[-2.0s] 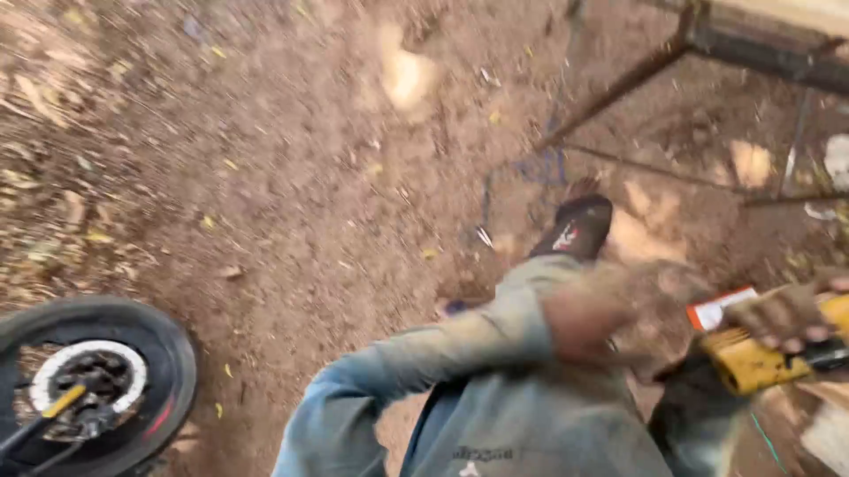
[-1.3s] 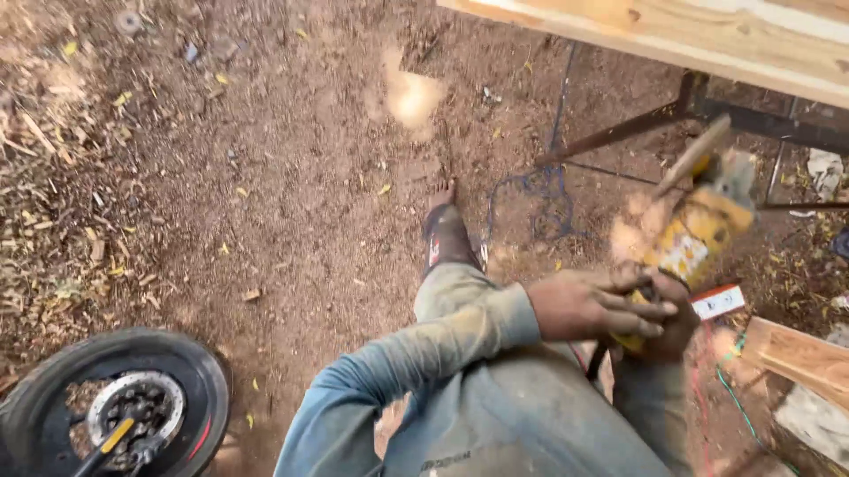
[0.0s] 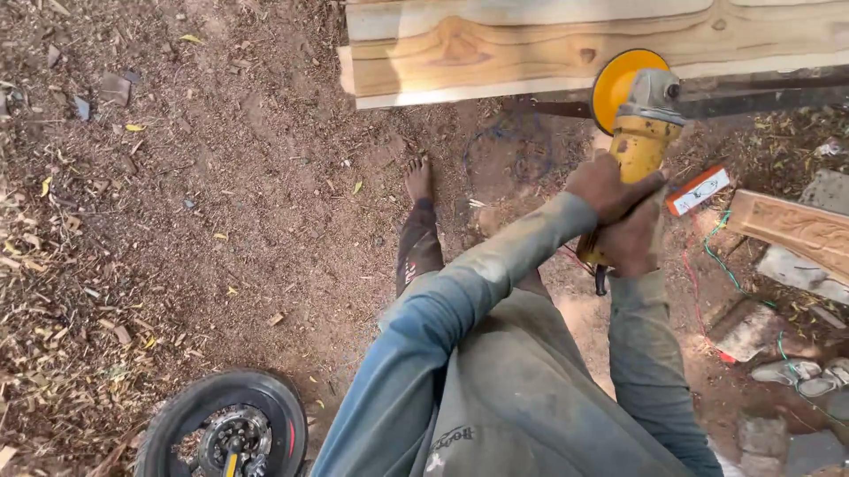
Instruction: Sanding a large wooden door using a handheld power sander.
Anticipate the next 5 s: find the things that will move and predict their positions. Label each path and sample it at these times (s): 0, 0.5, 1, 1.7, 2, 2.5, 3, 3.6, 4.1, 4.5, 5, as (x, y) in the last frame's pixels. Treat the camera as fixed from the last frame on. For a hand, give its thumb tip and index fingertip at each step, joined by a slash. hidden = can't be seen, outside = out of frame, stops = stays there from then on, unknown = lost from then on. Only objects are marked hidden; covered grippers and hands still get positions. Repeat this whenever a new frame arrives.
yellow power sander: (638, 148) (426, 119) (620, 118) (570, 61) (758, 67) (751, 98) (584, 127) outside outside (760, 91) outside
left hand: (661, 181)/(609, 183) (472, 142)/(463, 139) (638, 148)/(589, 148) (604, 87)/(580, 92) (794, 96)/(725, 104) (788, 124)/(728, 126) (631, 142)/(604, 139) outside outside (785, 102)/(762, 101) outside
right hand: (538, 194)/(575, 158) (450, 199)/(479, 130) (561, 187)/(602, 151) (557, 156)/(622, 89) (717, 144)/(777, 103) (730, 171)/(770, 124) (609, 187)/(593, 149) outside outside (793, 141)/(765, 110) outside

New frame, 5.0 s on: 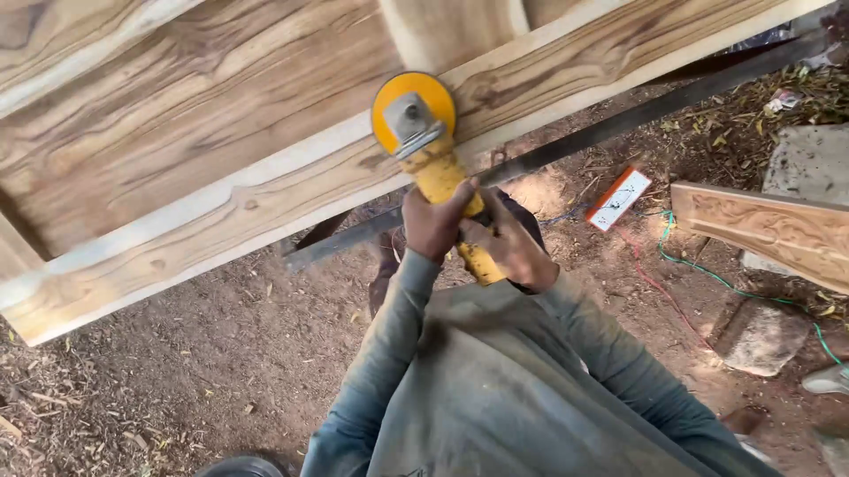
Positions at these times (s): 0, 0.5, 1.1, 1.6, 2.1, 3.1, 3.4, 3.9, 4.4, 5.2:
yellow power sander: (434, 170) (717, 69) (480, 156) (779, 47) outside (780, 49) outside (606, 152) outside outside
left hand: (466, 178)/(462, 178) (748, 96)/(703, 103) (520, 162)/(508, 163) outside/(822, 50) outside outside/(808, 77) outside (645, 164)/(622, 161) outside outside
right hand: (461, 222)/(455, 196) (726, 125)/(712, 96) (546, 189)/(526, 153) (788, 116)/(768, 91) outside (781, 131)/(760, 106) outside/(834, 96) (658, 206)/(625, 186) outside outside

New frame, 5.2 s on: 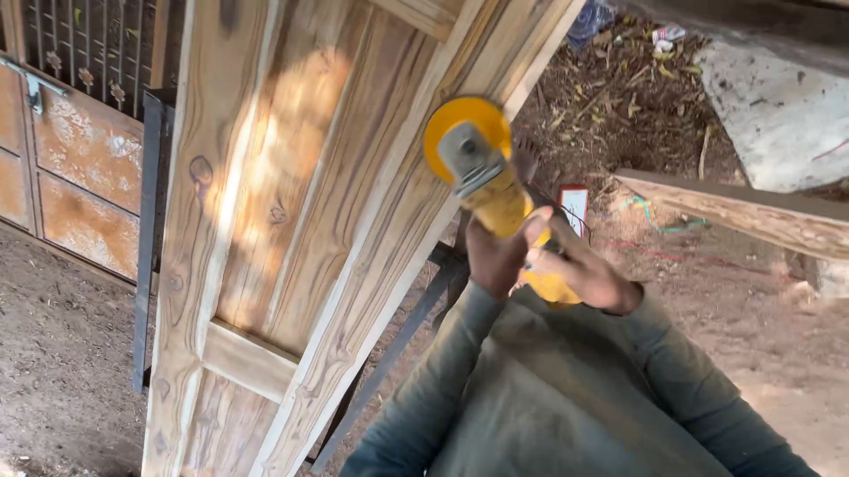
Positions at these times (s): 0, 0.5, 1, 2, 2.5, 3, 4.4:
yellow power sander: (495, 197) (493, 168) (491, 113) (541, 101) (510, 112) (349, 12) outside
left hand: (544, 213)/(528, 198) (541, 188)/(532, 173) (550, 117)/(535, 118) (591, 126)/(568, 113) (539, 154)/(524, 139) (391, 27)/(391, 31) outside
right hand: (536, 247)/(526, 228) (532, 230)/(522, 202) (545, 161)/(525, 145) (579, 160)/(553, 146) (528, 193)/(512, 196) (387, 62)/(388, 69) outside

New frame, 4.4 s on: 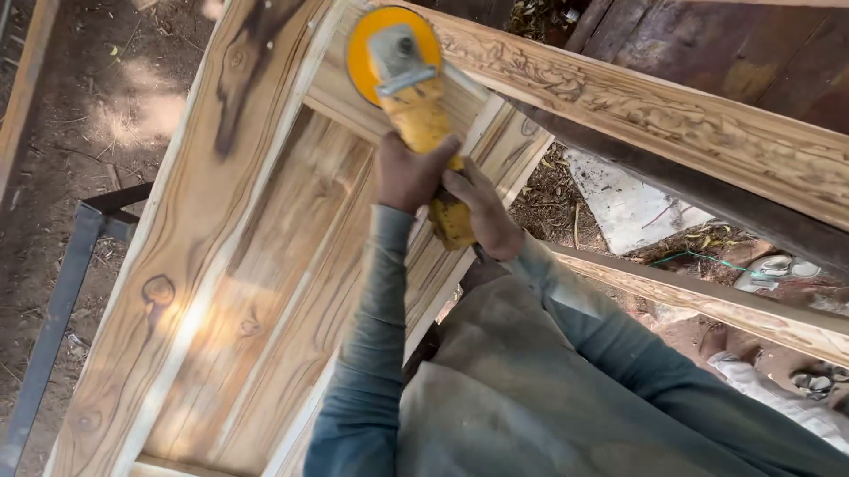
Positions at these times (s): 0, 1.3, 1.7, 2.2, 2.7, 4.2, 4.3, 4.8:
yellow power sander: (418, 117) (289, 185) (320, 111) (299, 137) (262, 185) (277, 270) (307, 224) (287, 232)
left hand: (459, 136)/(452, 136) (335, 189)/(328, 184) (359, 122)/(356, 125) (332, 134)/(328, 135) (297, 172)/(303, 175) (311, 267)/(310, 256) (350, 225)/(343, 213) (327, 230)/(325, 221)
right hand: (453, 169)/(439, 166) (350, 228)/(344, 213) (365, 152)/(350, 149) (351, 169)/(336, 162) (316, 208)/(303, 212) (336, 294)/(335, 289) (359, 259)/(355, 256) (333, 266)/(328, 274)

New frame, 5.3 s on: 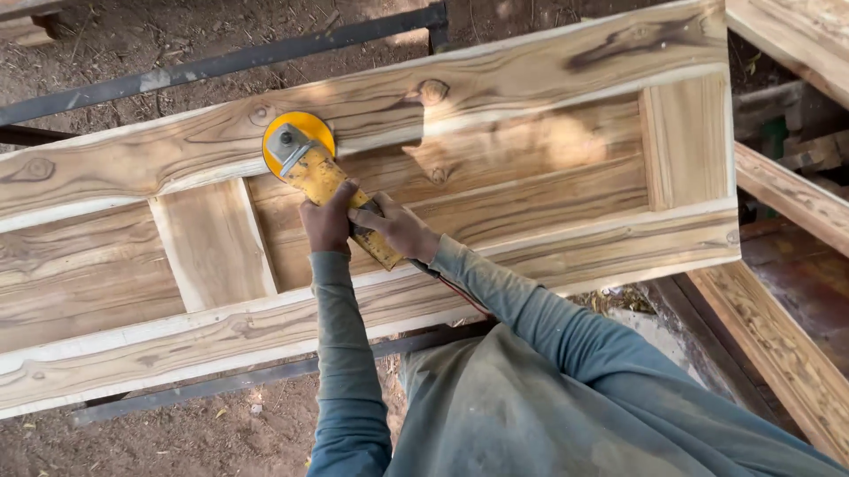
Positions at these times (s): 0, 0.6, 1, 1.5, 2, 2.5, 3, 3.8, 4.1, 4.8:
yellow power sander: (320, 180) (657, 94) (616, 86) (279, 152) (265, 148) (268, 156) (230, 221) (240, 224) (276, 301) (240, 209)
left hand: (354, 183)/(349, 179) (678, 123)/(651, 126) (648, 105)/(614, 115) (310, 157)/(312, 162) (296, 159)/(301, 161) (297, 170)/(300, 172) (262, 221)/(266, 221) (269, 223)/(273, 223) (299, 295)/(303, 291) (263, 206)/(275, 209)
right hand: (356, 211)/(359, 208) (668, 143)/(644, 147) (635, 124)/(604, 130) (313, 180)/(315, 189) (294, 188)/(290, 201) (296, 191)/(294, 205) (262, 251)/(276, 245) (270, 254)/(274, 256) (314, 309)/(313, 302) (279, 221)/(280, 235)

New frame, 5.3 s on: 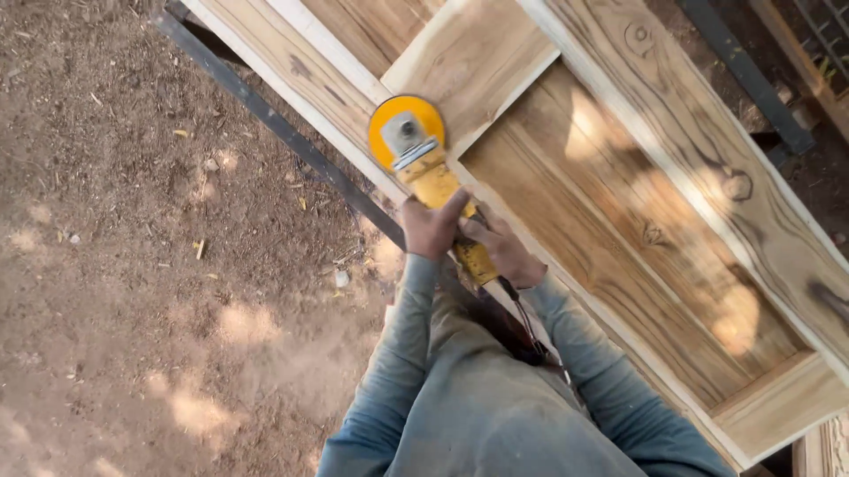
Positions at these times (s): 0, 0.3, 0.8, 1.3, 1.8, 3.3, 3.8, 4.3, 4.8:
yellow power sander: (430, 180) (530, 51) (387, 173) (466, 196) (492, 183) (571, 75) (595, 112) (784, 369) (800, 359)
left hand: (461, 187)/(455, 186) (562, 73)/(538, 87) (426, 180)/(420, 173) (502, 209)/(494, 208) (525, 199)/(514, 195) (584, 117)/(577, 114) (598, 146)/(594, 134) (799, 405)/(784, 386) (787, 390)/(771, 374)
right hand: (459, 220)/(451, 203) (554, 107)/(527, 116) (431, 201)/(425, 188) (501, 238)/(495, 229) (513, 235)/(508, 204) (568, 131)/(551, 117) (590, 174)/(578, 165) (756, 404)/(750, 376) (778, 402)/(757, 376)

